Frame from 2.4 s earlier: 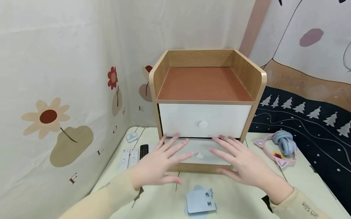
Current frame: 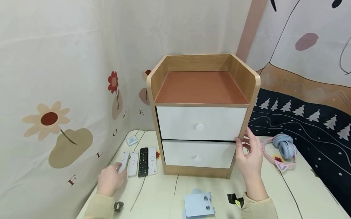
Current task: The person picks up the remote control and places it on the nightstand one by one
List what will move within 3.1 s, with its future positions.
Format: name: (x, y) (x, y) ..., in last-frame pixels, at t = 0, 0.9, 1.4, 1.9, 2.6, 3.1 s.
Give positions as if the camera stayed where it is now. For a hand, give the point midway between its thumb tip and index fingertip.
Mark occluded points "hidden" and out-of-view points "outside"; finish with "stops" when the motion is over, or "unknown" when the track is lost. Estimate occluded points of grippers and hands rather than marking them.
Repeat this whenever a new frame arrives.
white remote control: (124, 163) (141, 110) (178, 101) (189, 92) (196, 89) (211, 84)
left hand: (117, 167) (137, 128) (168, 117) (180, 103) (189, 97) (203, 92)

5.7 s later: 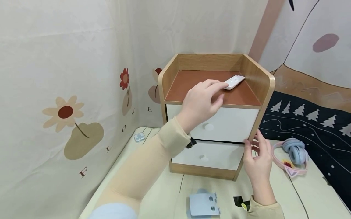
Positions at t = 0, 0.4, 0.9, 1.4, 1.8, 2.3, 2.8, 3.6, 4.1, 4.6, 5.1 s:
white remote control: hidden (141, 155) (141, 155) (141, 155) (141, 155) (141, 155) (141, 157) (140, 158) (144, 147) (148, 127) (171, 103)
left hand: (220, 90) (208, 110) (159, 127) (141, 138) (137, 150) (137, 156) (137, 160) (136, 160) (140, 150) (144, 134) (164, 117)

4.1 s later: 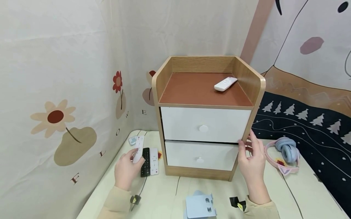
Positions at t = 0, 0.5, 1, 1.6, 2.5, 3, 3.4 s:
white remote control: (139, 150) (142, 130) (165, 105) (194, 87) (201, 89) (210, 87) (214, 84)
left hand: (134, 154) (138, 137) (158, 119) (184, 100) (193, 93) (203, 91) (205, 90)

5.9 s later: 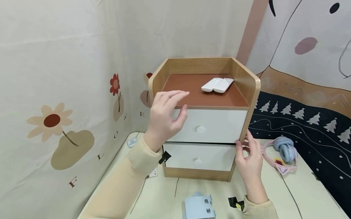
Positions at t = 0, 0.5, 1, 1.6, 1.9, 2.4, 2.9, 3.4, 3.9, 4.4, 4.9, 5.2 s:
black remote control: hidden hidden (143, 164) (143, 164) (143, 164) (143, 161) (144, 161) (144, 162) (144, 160) (144, 152) (142, 131) (135, 116)
left hand: (181, 99) (152, 112) (138, 133) (137, 153) (137, 157) (137, 161) (139, 165) (139, 167) (139, 165) (139, 157) (140, 138) (135, 125)

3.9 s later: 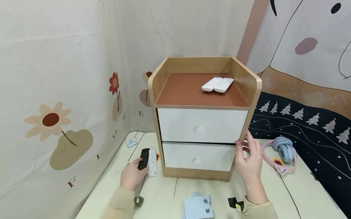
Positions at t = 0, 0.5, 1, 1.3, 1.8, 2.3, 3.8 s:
black remote control: (143, 159) (143, 152) (142, 131) (136, 116) (162, 103) (183, 95) (195, 87)
left hand: (138, 165) (138, 156) (140, 138) (135, 125) (158, 115) (178, 104) (189, 92)

